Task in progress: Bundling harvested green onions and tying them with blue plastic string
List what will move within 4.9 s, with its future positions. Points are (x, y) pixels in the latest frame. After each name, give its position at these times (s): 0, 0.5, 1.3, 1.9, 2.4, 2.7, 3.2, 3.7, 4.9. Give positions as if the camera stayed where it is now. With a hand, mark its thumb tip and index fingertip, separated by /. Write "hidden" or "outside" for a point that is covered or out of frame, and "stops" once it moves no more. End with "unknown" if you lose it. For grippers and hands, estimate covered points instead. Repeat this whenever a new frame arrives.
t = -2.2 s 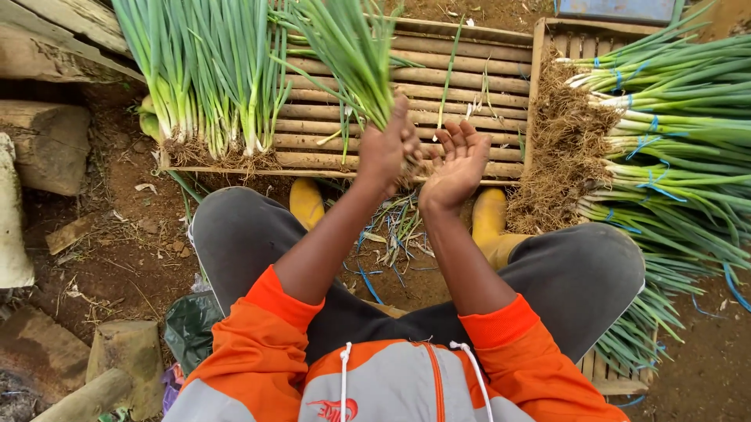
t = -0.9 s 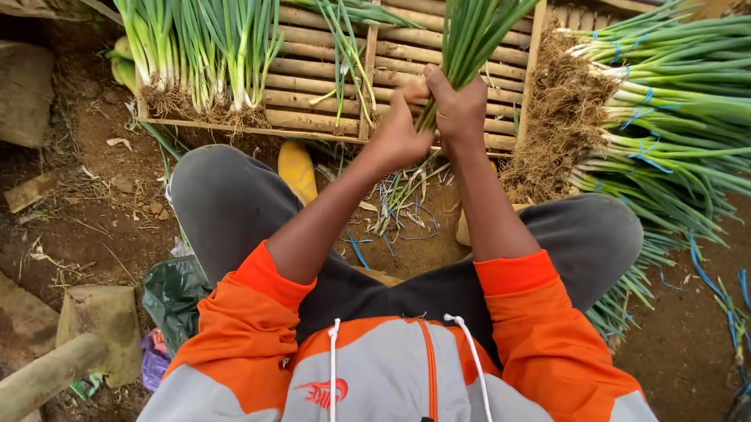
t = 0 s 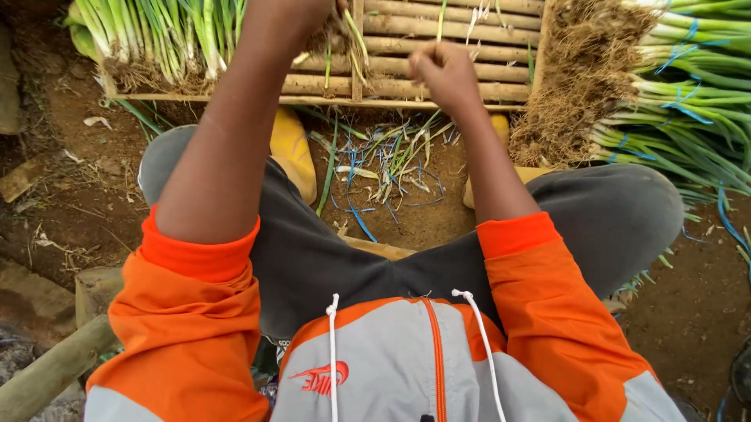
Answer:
bunch of green onions: (329, 29) (337, 24) (360, 11) (411, 24) outside outside outside outside outside
blue plastic string: (406, 152) (388, 151) (449, 54) (503, 77) (494, 59) (488, 48) (498, 57) (507, 65) (590, 12)
left hand: (424, 85)/(401, 40) (296, 105)/(279, 77) (287, 112)/(275, 100) outside unknown
right hand: (416, 64)/(415, 74) (382, 169)/(390, 164) (442, 37)/(444, 37) outside outside outside/(463, 2) (465, 12)/(454, 10) (467, 1)/(464, 31) outside/(475, 0)

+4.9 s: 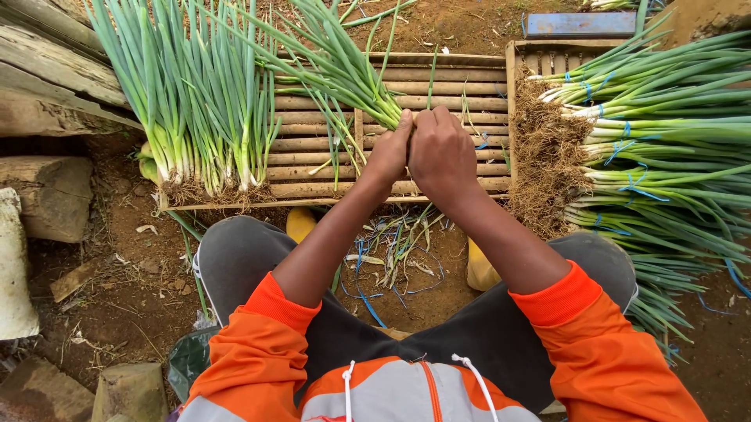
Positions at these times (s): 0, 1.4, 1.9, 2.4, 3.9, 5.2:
bunch of green onions: (361, 84) (357, 81) (365, 81) (380, 86) (397, 95) (397, 124)
blue plastic string: (481, 142) (398, 111) hidden hidden hidden (427, 140)
left hand: (414, 114)/(419, 135) (387, 98)/(395, 128) (396, 111)/(371, 139) (406, 122)/(376, 148) (409, 133)/(393, 160) (396, 142)/(385, 159)
right hand: (422, 130)/(420, 132) (411, 158)/(416, 135) (401, 126)/(397, 123) (405, 133)/(401, 131) (410, 151)/(407, 150) (410, 138)/(412, 137)

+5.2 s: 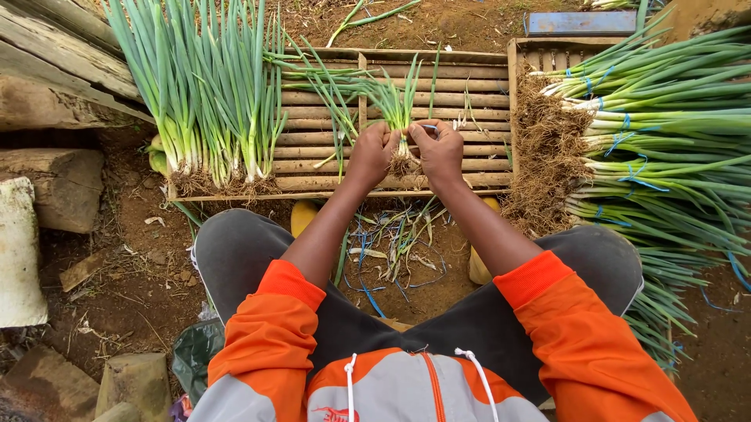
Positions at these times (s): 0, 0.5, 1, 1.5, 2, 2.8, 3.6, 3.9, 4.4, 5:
bunch of green onions: (398, 111) (399, 140) (402, 149) (409, 162) (408, 158) (406, 173) (399, 166) (398, 161) (395, 163) (393, 170)
blue plastic string: (427, 127) (416, 146) hidden hidden hidden hidden (413, 191) (413, 183) (409, 189) (410, 194)
left hand: (397, 130)/(386, 146) (398, 157)/(383, 159) (398, 164)/(396, 161) (410, 178)/(404, 176) (414, 177)/(409, 171) (410, 201)/(406, 201) (408, 191)/(402, 190) (408, 183)/(402, 183) (404, 187)/(399, 187) (401, 189)/(397, 190)
right hand: (410, 125)/(413, 124) (408, 150)/(410, 149) (406, 171)/(405, 164) (407, 183)/(407, 178) (408, 185)/(404, 177) (418, 194)/(416, 196) (418, 200)/(423, 186) (422, 191)/(428, 188) (407, 198)/(410, 192) (417, 198)/(416, 198)

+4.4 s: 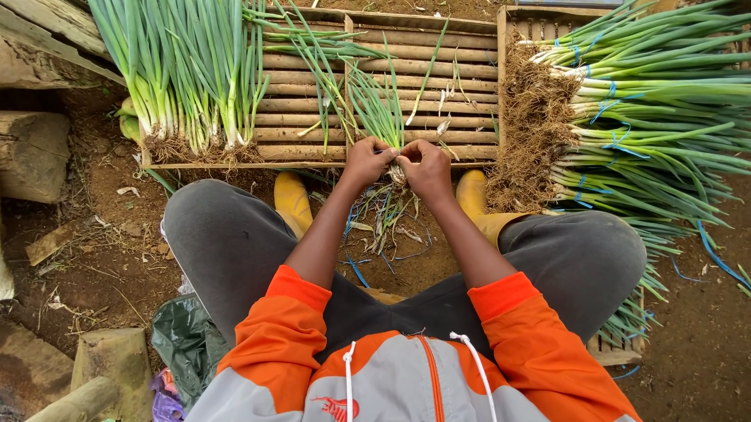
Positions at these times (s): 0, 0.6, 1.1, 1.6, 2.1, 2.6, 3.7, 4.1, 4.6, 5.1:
bunch of green onions: (385, 125) (382, 134) (384, 138) (383, 140) (383, 143) (386, 142) (388, 137) (389, 143) stops
blue plastic string: (399, 152) (399, 159) (395, 163) (401, 167) (401, 169) (398, 169) hidden hidden (398, 174) (400, 172)
left hand: (394, 151)/(388, 151) (390, 154)/(386, 156) (381, 162)/(378, 164) (378, 164)/(374, 167) (381, 166)/(377, 169) (385, 171)/(380, 172) (398, 158)/(393, 158) (400, 174)/(387, 148) (398, 180)/(396, 177) (401, 180)/(399, 174)
right hand: (397, 161)/(400, 155) (407, 163)/(405, 164) (405, 164)/(405, 165) (415, 169)/(416, 158) (414, 174)/(409, 178) (404, 170)/(405, 171) (394, 181)/(392, 177) (398, 178)/(394, 175) (403, 175)/(401, 172) (404, 176)/(402, 169)

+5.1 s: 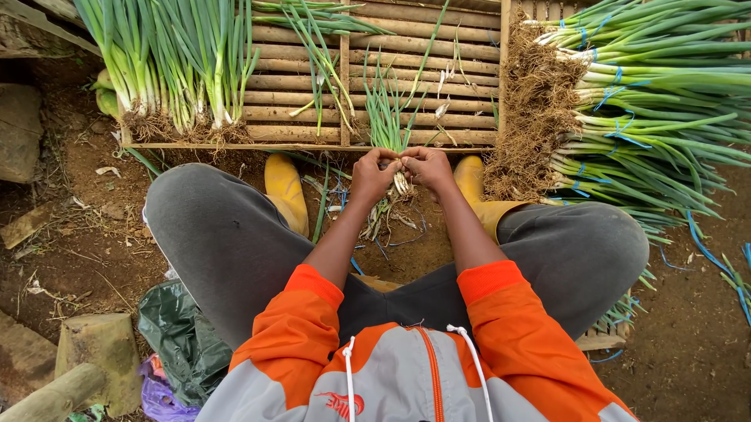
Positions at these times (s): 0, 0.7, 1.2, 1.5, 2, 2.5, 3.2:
left hand: (399, 166)/(397, 158) (393, 163)/(395, 165) (396, 166)/(397, 167) (397, 168)/(397, 169) (397, 167)/(397, 167) (384, 163)/(385, 158) (395, 173)/(386, 177)
right hand: (402, 161)/(401, 154) (404, 162)/(410, 156) (409, 167)/(405, 164) (405, 171)/(401, 166) (406, 170)/(407, 170) (404, 175)/(409, 181) (407, 174)/(407, 177)

